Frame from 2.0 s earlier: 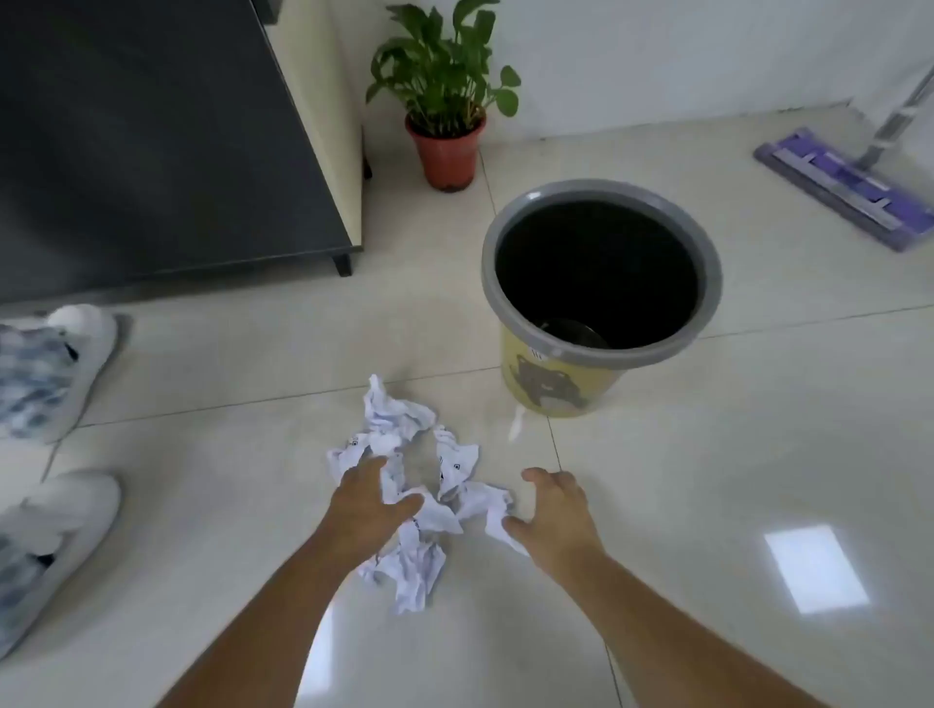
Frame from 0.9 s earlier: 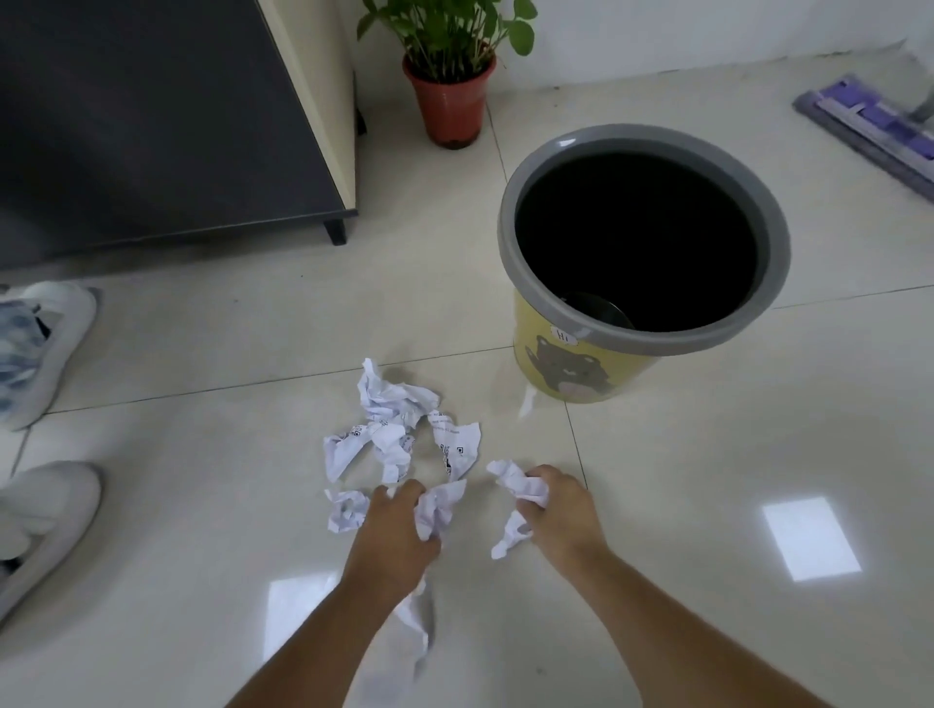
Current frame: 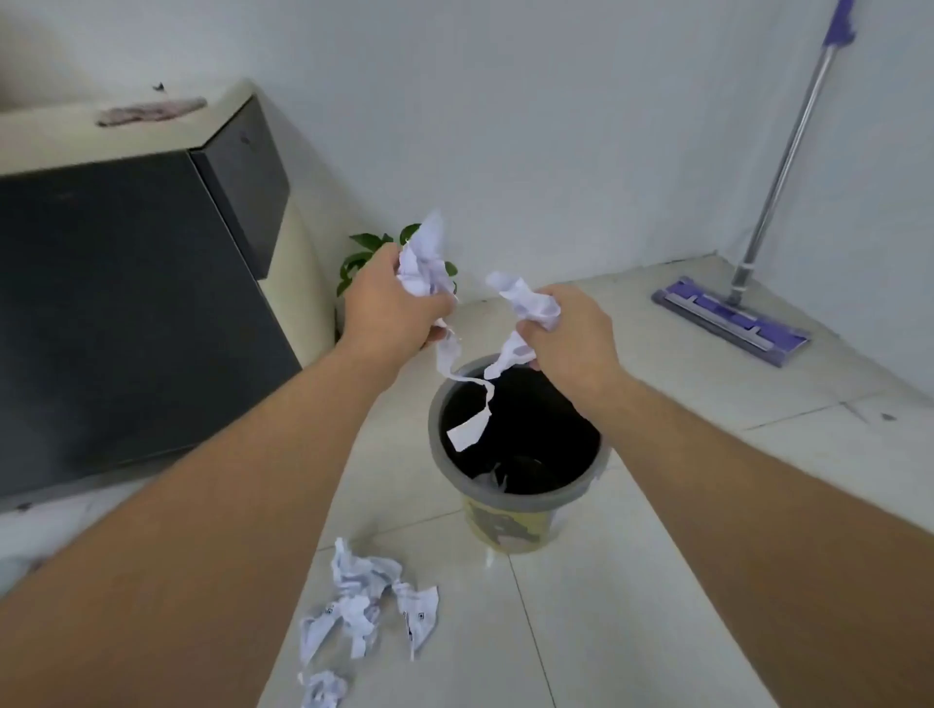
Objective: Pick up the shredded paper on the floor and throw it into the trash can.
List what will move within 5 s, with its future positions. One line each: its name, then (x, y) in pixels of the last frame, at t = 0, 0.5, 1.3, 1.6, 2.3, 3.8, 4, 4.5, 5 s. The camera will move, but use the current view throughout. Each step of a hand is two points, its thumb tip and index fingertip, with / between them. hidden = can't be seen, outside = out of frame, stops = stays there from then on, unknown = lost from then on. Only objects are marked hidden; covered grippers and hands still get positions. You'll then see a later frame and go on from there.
crumpled white paper scraps: (425, 272) (485, 300) hidden hidden hidden hidden hidden hidden hidden
twisted white paper strip: (524, 314) (562, 320) hidden hidden hidden hidden hidden hidden hidden
crumpled white paper scraps: (355, 596) (355, 596) (355, 596) (355, 596) (386, 596) (469, 314) (490, 314) (507, 436) hidden
white paper scrap with black print: (417, 613) (417, 613) (417, 613) (417, 613) (407, 628) (531, 333) (549, 333) hidden hidden
left hand: (447, 304)/(424, 283) (503, 324)/(482, 316) (403, 457)/(361, 406) (357, 605)/(321, 537) (382, 634)/(380, 575) (466, 341)/(455, 312) (484, 341)/(474, 311) (515, 421)/(488, 353) (352, 579)/(322, 535)
right hand: (531, 316)/(529, 319) (572, 328)/(569, 319) (434, 420)/(447, 397) (374, 545)/(387, 514) (405, 646)/(406, 590) (521, 351)/(531, 311) (541, 350)/(551, 311) (553, 396)/(561, 350) (380, 500)/(398, 455)

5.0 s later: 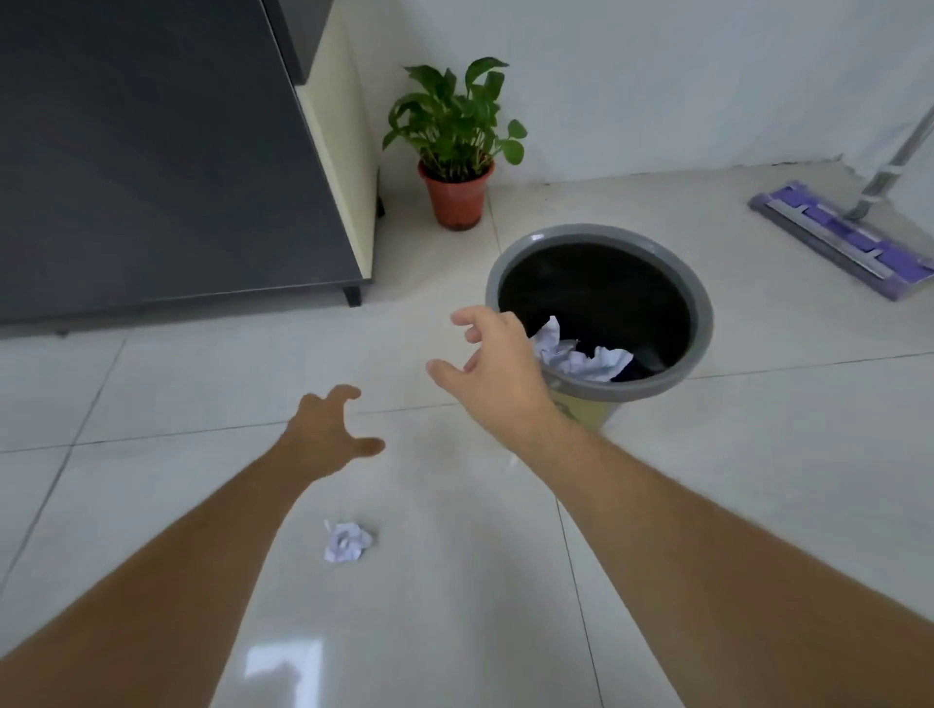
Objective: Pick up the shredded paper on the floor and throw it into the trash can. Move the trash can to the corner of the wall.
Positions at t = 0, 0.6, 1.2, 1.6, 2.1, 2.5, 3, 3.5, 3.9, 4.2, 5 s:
yellow trash can with gray rim: (598, 324) (598, 324) (598, 324) (598, 324) (598, 324) (598, 324) (587, 330) (627, 205) hidden hidden hidden
small crumpled white paper ball: (347, 542) (363, 538) (504, 233) (619, 207) hidden hidden hidden hidden hidden hidden hidden
left hand: (386, 444)/(356, 397) (360, 544)/(362, 542) (506, 240)/(493, 225) (621, 232)/(588, 173) (516, 284)/(477, 245) (507, 276)/(462, 250) (507, 321)/(494, 311) (510, 204)/(497, 194) unknown
right hand: (430, 359)/(453, 314) (442, 499)/(462, 458) (505, 489)/(524, 446) (563, 467)/(580, 421) (644, 455)/(651, 412) (758, 338)/(771, 329) (666, 345)/(687, 317) (741, 219)/(760, 180) unknown

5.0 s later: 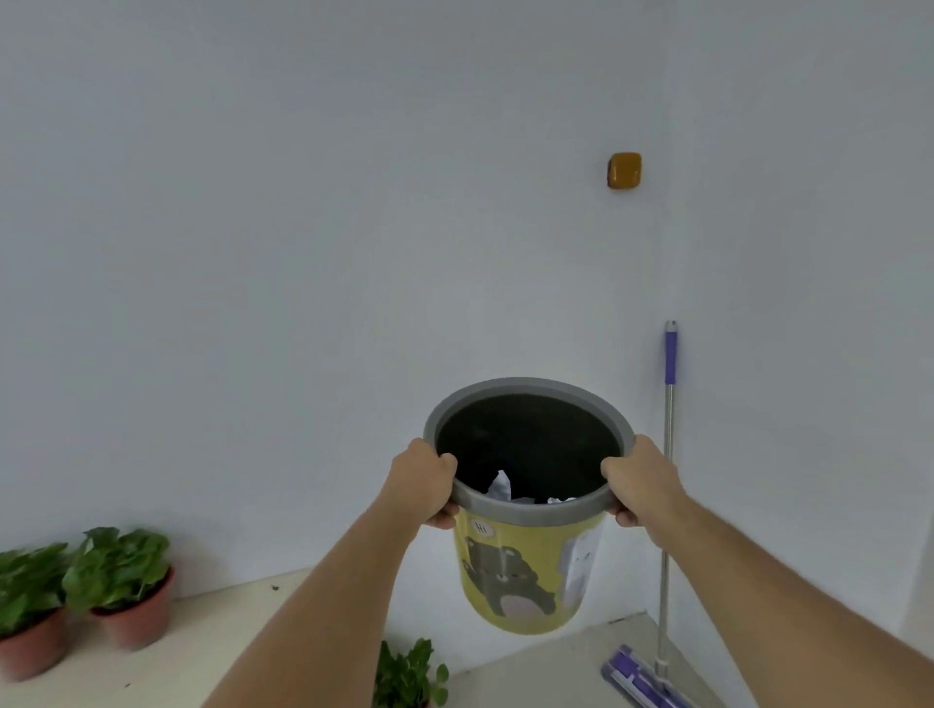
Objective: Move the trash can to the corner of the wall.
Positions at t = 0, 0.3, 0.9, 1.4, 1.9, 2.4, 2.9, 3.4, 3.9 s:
yellow trash can with gray rim: (527, 501) (573, 495) (570, 444) (565, 411) (576, 404) (577, 435) (572, 562) (562, 667) (557, 699)
left hand: (447, 454)/(444, 458) (497, 450)/(495, 454) (513, 413)/(510, 416) (519, 385)/(516, 389) (534, 386)/(530, 388) (537, 425)/(535, 426) (535, 558)/(531, 557) (528, 664)/(525, 660) (524, 700)/(518, 691)
right hand: (605, 467)/(613, 453) (645, 462)/(651, 450) (624, 422)/(630, 414) (612, 398)/(619, 392) (618, 396)/(623, 388) (617, 436)/(623, 426) (608, 567)/(613, 558) (597, 676)/(603, 660) outside/(594, 695)

